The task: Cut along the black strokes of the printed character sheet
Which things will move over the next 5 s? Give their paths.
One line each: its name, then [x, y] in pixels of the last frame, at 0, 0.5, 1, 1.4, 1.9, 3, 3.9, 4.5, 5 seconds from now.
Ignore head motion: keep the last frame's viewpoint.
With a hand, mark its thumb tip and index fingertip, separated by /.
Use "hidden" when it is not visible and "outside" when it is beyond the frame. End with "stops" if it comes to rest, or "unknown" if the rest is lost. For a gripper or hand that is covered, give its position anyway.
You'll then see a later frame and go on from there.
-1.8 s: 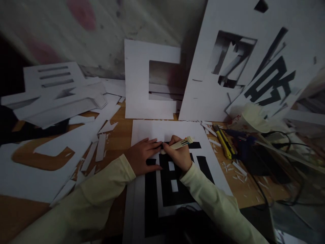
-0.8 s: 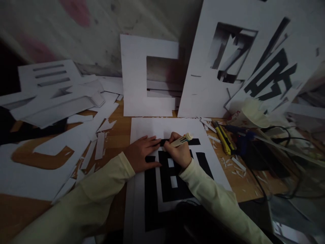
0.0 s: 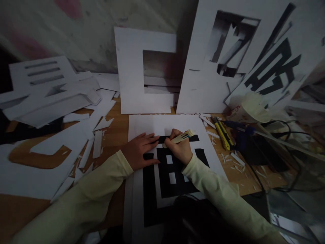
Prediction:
left hand: [159, 163]/[159, 143] [158, 162]/[160, 143] [158, 162]/[160, 143] [158, 162]/[160, 143] [157, 161]/[160, 148] [156, 157]/[158, 152] stops

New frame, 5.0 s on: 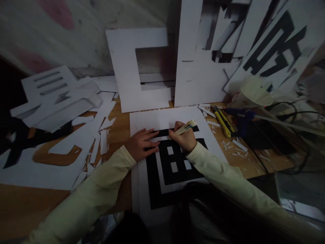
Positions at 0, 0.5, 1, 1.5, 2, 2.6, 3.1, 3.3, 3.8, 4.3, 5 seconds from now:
cream-colored craft knife: [183, 129] [185, 127] [183, 128] [184, 127] [182, 128] [185, 127] [187, 128] stops
right hand: [170, 131]/[177, 134] [169, 130]/[178, 133] [170, 132]/[177, 134] [172, 132]/[178, 133] [167, 131]/[176, 134] [172, 132]/[180, 133] [172, 131]/[181, 134] [174, 132]/[181, 134] [173, 130]/[182, 134] [176, 131]/[184, 133] [173, 131]/[182, 134]

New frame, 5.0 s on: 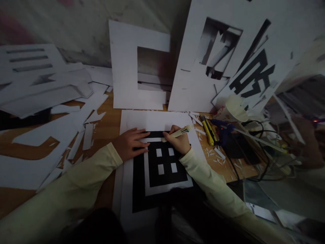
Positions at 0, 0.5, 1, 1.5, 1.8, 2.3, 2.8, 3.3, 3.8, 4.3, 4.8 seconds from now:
cream-colored craft knife: [178, 133] [182, 132] [185, 133] [187, 133] [186, 132] [186, 133] [188, 133] [193, 132] [189, 133] [190, 134] [193, 134]
right hand: [164, 133]/[172, 137] [170, 134]/[177, 137] [171, 133]/[178, 137] [175, 134]/[182, 137] [171, 132]/[179, 136] [171, 134]/[178, 137] [175, 134]/[181, 137] [178, 132]/[185, 136] [176, 134]/[182, 137] [178, 134]/[185, 137] [181, 135]/[187, 137]

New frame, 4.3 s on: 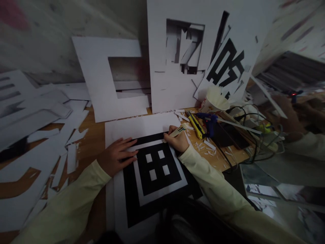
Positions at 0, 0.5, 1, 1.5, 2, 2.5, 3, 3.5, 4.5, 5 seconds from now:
cream-colored craft knife: [176, 133] [179, 132] [176, 133] [173, 134] [178, 132] [178, 133] [177, 132] [175, 134] [180, 132] [183, 130]
right hand: [165, 135]/[171, 137] [167, 135]/[173, 137] [163, 134]/[171, 137] [160, 136]/[167, 139] [166, 135]/[172, 138] [168, 136]/[173, 137] [164, 134]/[171, 137] [162, 136]/[169, 139] [170, 135]/[175, 136] [173, 129]/[179, 133]

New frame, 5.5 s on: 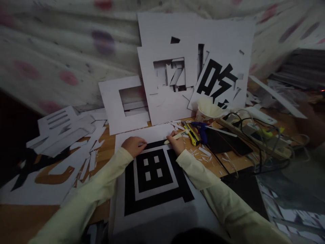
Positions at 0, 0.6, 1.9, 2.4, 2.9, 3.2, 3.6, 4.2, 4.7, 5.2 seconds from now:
left hand: [147, 144]/[148, 144] [164, 137]/[167, 132] stops
right hand: [168, 137]/[172, 140] [163, 141]/[169, 145] stops

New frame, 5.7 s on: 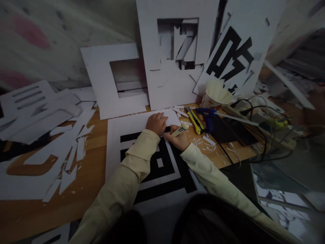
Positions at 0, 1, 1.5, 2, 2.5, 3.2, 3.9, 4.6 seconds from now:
cream-colored craft knife: [178, 131] [179, 133] [178, 134] [179, 136] [180, 137] [182, 142] [183, 143] [185, 148]
right hand: [167, 134]/[173, 136] [167, 137]/[174, 139] [167, 138]/[174, 139] [168, 139]/[175, 141] [169, 140]/[176, 143] [170, 145]/[177, 147] [170, 146]/[178, 149] [171, 151]/[180, 154]

